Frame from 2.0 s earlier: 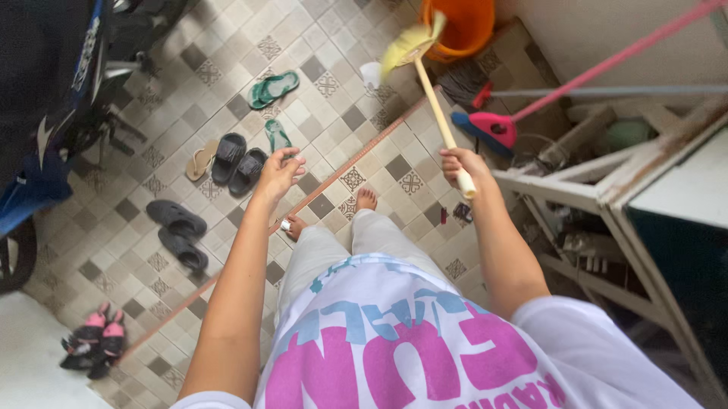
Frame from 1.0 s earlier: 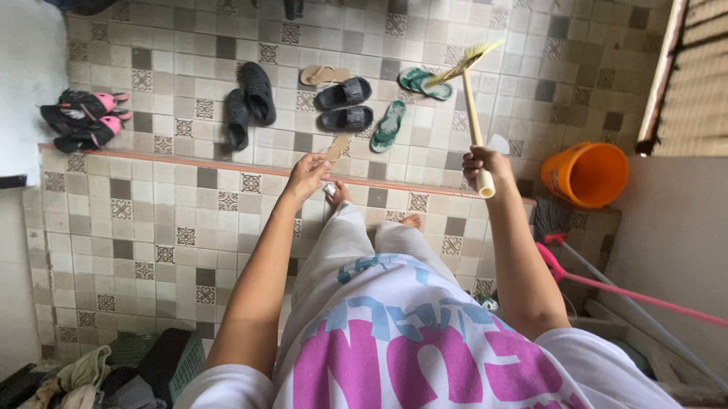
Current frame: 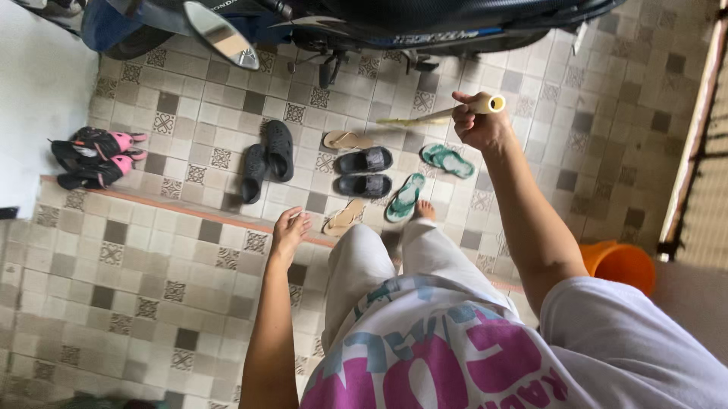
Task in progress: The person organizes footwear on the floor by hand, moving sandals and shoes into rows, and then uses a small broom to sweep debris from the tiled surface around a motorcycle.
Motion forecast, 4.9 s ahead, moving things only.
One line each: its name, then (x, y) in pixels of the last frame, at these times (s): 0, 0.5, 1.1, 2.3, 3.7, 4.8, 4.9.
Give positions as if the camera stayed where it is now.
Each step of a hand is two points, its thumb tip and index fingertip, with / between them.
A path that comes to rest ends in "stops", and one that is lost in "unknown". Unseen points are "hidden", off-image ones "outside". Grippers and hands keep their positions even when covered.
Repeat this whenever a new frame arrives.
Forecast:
small yellow broom: (444, 115) (448, 78) (445, 73) (428, 102) stops
green and white flip-flop: (448, 160) (448, 160) (448, 160) (448, 160) (415, 163) (327, 215) (320, 229)
green and white flip-flop: (405, 198) (405, 198) (405, 198) (405, 198) (422, 195) (334, 245) (330, 259)
black slide sandal: (363, 160) (363, 160) (363, 160) (363, 160) (363, 160) (332, 286) (343, 297)
black slide sandal: (363, 185) (363, 185) (363, 185) (363, 185) (363, 185) (345, 315) (363, 319)
left hand: (302, 216)/(301, 210) (399, 174)/(396, 171) (391, 194)/(387, 192) (389, 199)/(383, 197) (375, 175)/(358, 165) (336, 305)/(333, 299) (350, 314)/(349, 312)
right hand: (467, 100)/(458, 96) (482, 9)/(477, 16) outside (433, 169)/(437, 166) (418, 184)/(413, 183) (330, 234)/(325, 234) (323, 248)/(318, 249)

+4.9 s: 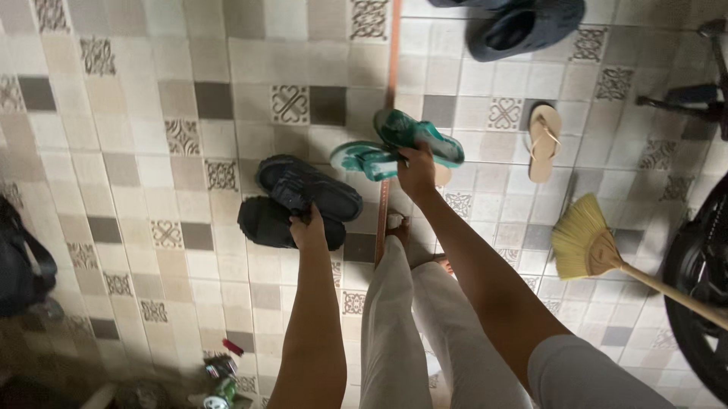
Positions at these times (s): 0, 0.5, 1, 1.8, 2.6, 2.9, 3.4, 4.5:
green and white flip-flop: (421, 137) (322, 116) stops
green and white flip-flop: (370, 160) (274, 132) stops
black slide sandal: (309, 189) (290, 198) stops
black slide sandal: (284, 225) (289, 252) stops
tan flip-flop: (544, 142) (544, 142) (544, 142) (459, 80) (319, 51) stops
tan flip-flop: (439, 174) (439, 174) (439, 174) (409, 116) (301, 77) stops
dark gray clog: (526, 28) (526, 28) (526, 28) (526, 28) (526, 28) (527, 27) (488, 42) outside
dark gray clog: (466, 3) (466, 3) (466, 3) (466, 3) (466, 3) (466, 3) (466, 3) outside
left hand: (290, 212)/(291, 205) (327, 208)/(332, 204) (419, 173)/(412, 166) (411, 125)/(409, 120) (386, 123)/(353, 112) (388, 129)/(353, 123) (387, 131)/(354, 129) (309, 146)/(297, 130)
right hand: (402, 160)/(398, 150) (349, 168)/(340, 153) (515, 156)/(524, 148) (463, 105)/(460, 102) (475, 73)/(493, 48) (484, 69)/(494, 44) (439, 31)/outside (318, 66)/(301, 21)

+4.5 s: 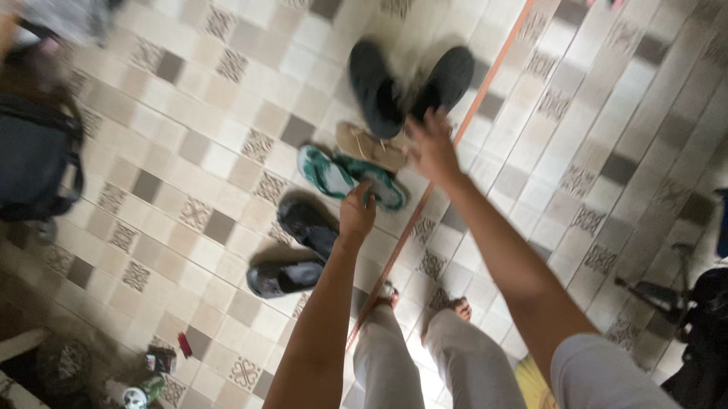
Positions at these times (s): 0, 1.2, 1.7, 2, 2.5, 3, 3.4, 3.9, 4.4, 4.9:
small yellow broom: (532, 384) (532, 384) outside outside outside outside outside outside outside outside
dark gray clog: (377, 89) (359, 90) stops
left hand: (372, 196)/(369, 182) outside outside (639, 385)/(660, 347) (565, 155)/(576, 116) outside outside outside outside outside
right hand: (406, 150)/(410, 120) outside outside outside outside outside outside outside outside outside

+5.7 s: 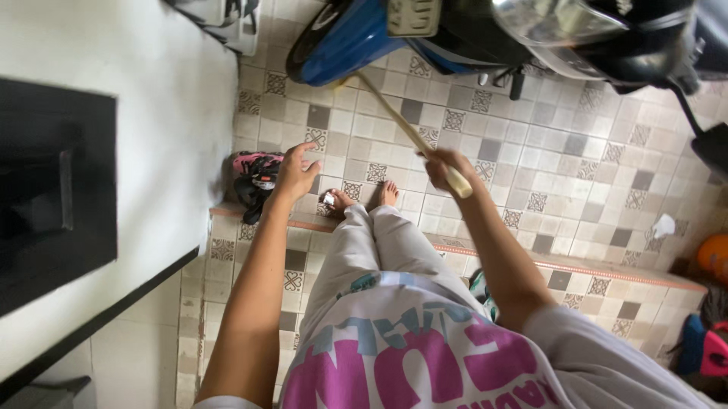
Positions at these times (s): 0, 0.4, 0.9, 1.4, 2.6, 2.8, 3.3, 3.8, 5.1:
small yellow broom: (392, 115) (453, 115) (398, 111) (503, 152) (463, 162) (426, 184) (477, 204) (438, 252) (602, 226)
left hand: (319, 163)/(312, 144) (350, 166)/(343, 146) (352, 167)/(346, 148) (363, 163)/(357, 143) (411, 117)/(421, 98) (401, 107)/(411, 91) (420, 130)/(434, 119) (433, 135)/(446, 125) (548, 174)/(554, 156)
right hand: (432, 151)/(422, 154) (476, 154)/(468, 156) (435, 144)/(428, 148) (505, 193)/(496, 195) (447, 212)/(442, 213) (436, 237)/(430, 236) (419, 237)/(417, 238) (418, 283)/(413, 288) (550, 263)/(546, 264)

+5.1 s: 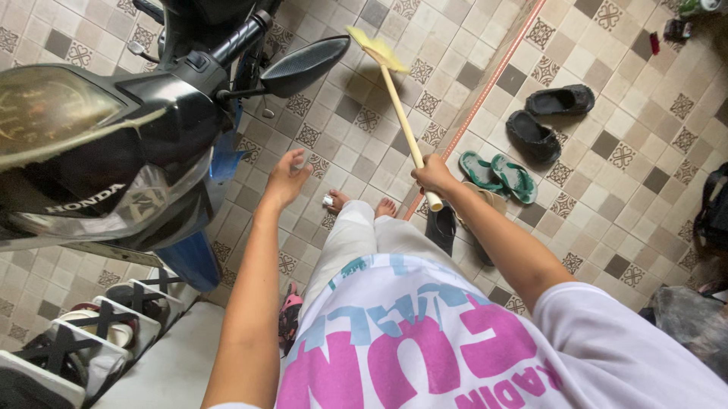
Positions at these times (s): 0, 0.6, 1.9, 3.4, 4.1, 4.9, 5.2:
small yellow broom: (398, 108) (376, 82) outside outside (431, 85) outside outside
left hand: (311, 170)/(301, 152) (319, 123)/(312, 109) outside outside outside outside outside
right hand: (415, 175)/(419, 174) (405, 98)/(407, 104) outside outside (416, 91)/(409, 97) outside outside

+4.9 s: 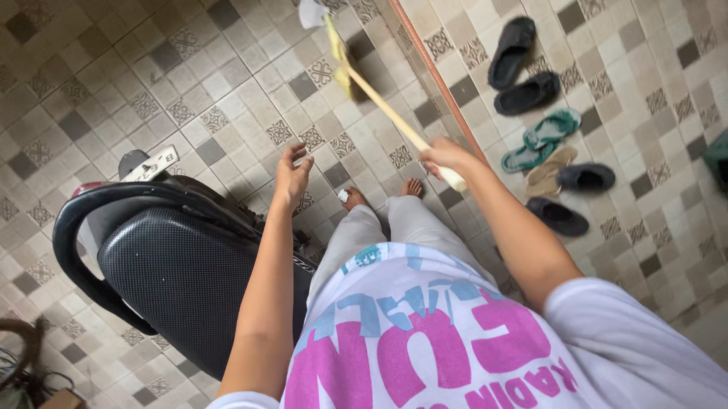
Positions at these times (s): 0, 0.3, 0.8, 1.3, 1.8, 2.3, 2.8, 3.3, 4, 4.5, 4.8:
small yellow broom: (381, 105) (391, 53) outside outside outside outside (321, 58) (262, 90) (255, 148) (210, 119) (292, 151)
left hand: (312, 158)/(304, 145) (289, 159)/(279, 147) (295, 107)/(282, 98) (297, 106)/(280, 103) (293, 108)/(276, 108) (289, 117)/(271, 116) (261, 180)/(235, 181) (220, 217)/(176, 224) (231, 182)/(178, 221) (230, 179)/(178, 220) (224, 177)/(175, 220)
right hand: (423, 159)/(426, 162) (396, 116)/(397, 120) (398, 51)/(399, 54) outside outside outside (347, 62)/(349, 58) (327, 92)/(330, 88) (267, 116)/(274, 121) (246, 59)/(254, 66) (300, 109)/(308, 108)

